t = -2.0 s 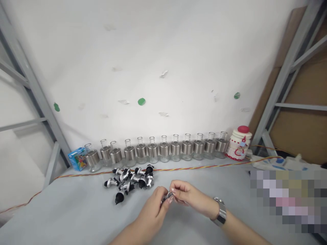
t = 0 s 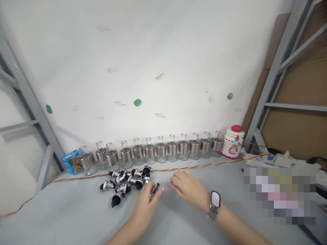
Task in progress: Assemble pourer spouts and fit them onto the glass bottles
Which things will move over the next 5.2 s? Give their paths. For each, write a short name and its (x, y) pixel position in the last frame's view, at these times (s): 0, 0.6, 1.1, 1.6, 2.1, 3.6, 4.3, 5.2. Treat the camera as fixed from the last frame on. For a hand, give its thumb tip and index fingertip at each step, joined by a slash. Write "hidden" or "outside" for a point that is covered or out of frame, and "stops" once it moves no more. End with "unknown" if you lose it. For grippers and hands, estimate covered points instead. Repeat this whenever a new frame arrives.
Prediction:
glass bottle with steel sleeve: (205, 146) (205, 145) (210, 145) (172, 195) (165, 208) (167, 214) (167, 213) (165, 217)
silver and black pourer spout: (154, 192) (158, 190) (151, 183) (146, 177) (139, 180) (150, 179) (151, 180) (152, 186)
left hand: (160, 188)/(158, 191) (165, 191)/(165, 191) (149, 176)/(156, 179) (142, 172)/(155, 176) (140, 173)/(144, 179) (146, 175)/(157, 175) (147, 176)/(158, 174) (151, 182)/(159, 183)
right hand: (172, 182)/(173, 182) (204, 139)/(208, 137) (206, 140)/(211, 136) (169, 182)/(168, 173) (161, 222)/(159, 192) (163, 228)/(162, 210) (164, 229)/(163, 208) (165, 233)/(163, 212)

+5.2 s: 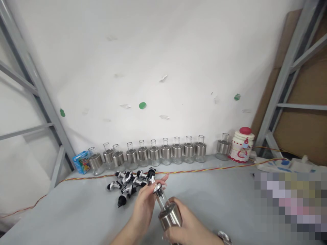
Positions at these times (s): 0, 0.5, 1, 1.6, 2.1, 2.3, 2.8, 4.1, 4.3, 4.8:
glass bottle with steel sleeve: (171, 219) (179, 216) (176, 217) (176, 194) (177, 210) (181, 181) (188, 167) stops
silver and black pourer spout: (157, 188) (158, 182) (158, 185) (155, 182) (147, 178) (145, 180) (156, 185) (175, 206) (174, 209) (171, 196)
left hand: (156, 184)/(164, 185) (152, 175)/(165, 177) (154, 178)/(161, 179) (152, 177)/(156, 175) (145, 173)/(149, 172) (142, 171)/(145, 169) (151, 178)/(151, 174) (172, 195)/(178, 214) (173, 197)/(177, 220) (166, 199)/(168, 208)
right hand: (170, 236)/(168, 215) (179, 210)/(165, 217) (173, 227)/(170, 211) (182, 204)/(172, 188) (180, 222)/(175, 207) (179, 191)/(179, 174) (191, 169)/(192, 162) (172, 187)/(177, 208) (174, 191)/(179, 213) (173, 181)/(179, 210)

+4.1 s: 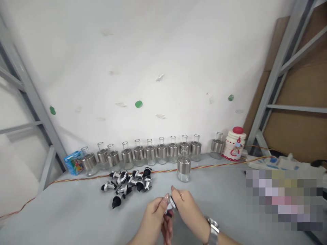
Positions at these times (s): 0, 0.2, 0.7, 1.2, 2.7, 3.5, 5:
silver and black pourer spout: (171, 204) (170, 208) (166, 195) (170, 205) (171, 217) (174, 188) (168, 201)
small black spout flap: hidden hidden hidden hidden hidden (162, 197) (168, 188)
left hand: (167, 194)/(173, 213) (169, 196)/(172, 219) (162, 198)/(163, 207) (168, 196)/(169, 213) (170, 202)/(171, 220) (164, 190)/(166, 192) (163, 188)/(167, 194)
right hand: (168, 186)/(173, 207) (169, 190)/(174, 211) (168, 180)/(174, 209) (169, 188)/(174, 208) (170, 202)/(176, 218) (175, 176)/(178, 194) (171, 189)/(174, 192)

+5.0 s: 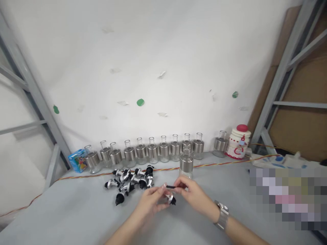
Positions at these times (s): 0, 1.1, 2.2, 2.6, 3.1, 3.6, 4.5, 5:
silver and black pourer spout: (171, 199) (168, 193) (169, 194) (169, 194) (169, 195) (169, 195) (169, 194) (168, 193)
left hand: (166, 186)/(169, 192) (172, 197)/(171, 179) (166, 189)/(171, 183) (165, 187)/(170, 184) (165, 188)/(170, 186) (166, 188)/(170, 186) (162, 186)/(166, 184) (160, 184)/(164, 182)
right hand: (174, 188)/(176, 190) (172, 190)/(174, 196) (175, 195)/(180, 197) (174, 191)/(180, 197) (174, 192)/(180, 199) (174, 193)/(181, 200) (175, 189)/(177, 185) (173, 185)/(176, 186)

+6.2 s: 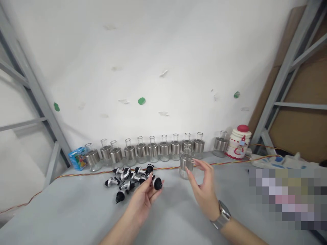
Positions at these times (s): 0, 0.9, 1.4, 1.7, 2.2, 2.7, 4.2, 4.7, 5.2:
glass bottle with steel sleeve: (186, 163) (186, 163) (186, 163) (186, 163) (186, 163) (186, 163) (171, 198) (171, 197) (171, 194)
silver and black pourer spout: (157, 183) (167, 189) (167, 189) (169, 193) (172, 204) (171, 195) (152, 168) (153, 168) (151, 171)
left hand: (153, 175)/(155, 177) (165, 191)/(162, 184) (165, 195)/(168, 199) (166, 199)/(169, 202) (168, 206)/(170, 217) (167, 187)/(169, 197) (149, 173)/(148, 165) (147, 172)/(146, 169) (147, 168)/(152, 165)
right hand: (190, 172)/(195, 162) (169, 196)/(172, 200) (170, 201)/(173, 202) (173, 190)/(175, 200) (176, 199)/(176, 213) (176, 187)/(179, 198) (174, 210)/(171, 193) (174, 210)/(171, 194) (174, 207)/(169, 188)

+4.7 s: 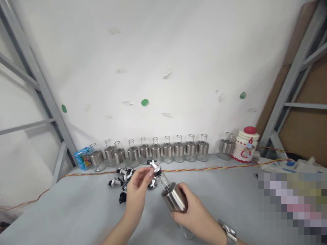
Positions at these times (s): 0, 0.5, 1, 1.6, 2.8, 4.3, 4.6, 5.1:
glass bottle with steel sleeve: (175, 200) (174, 196) (171, 200) (172, 204) (173, 201) (218, 151) (218, 151) (215, 148)
silver and black pourer spout: (156, 169) (154, 173) (153, 176) (154, 179) (156, 175) (225, 137) (222, 137) (218, 134)
left hand: (150, 173)/(150, 171) (151, 170)/(156, 167) (152, 173)/(156, 168) (151, 173)/(157, 172) (154, 173)/(159, 169) (168, 191)/(170, 181) (168, 194)/(174, 185) (168, 194)/(174, 187)
right hand: (178, 213)/(175, 197) (178, 210)/(173, 190) (175, 212)/(170, 191) (167, 218)/(165, 194) (168, 214)/(166, 196) (207, 153)/(219, 145) (212, 151)/(219, 146) (230, 143)/(228, 140)

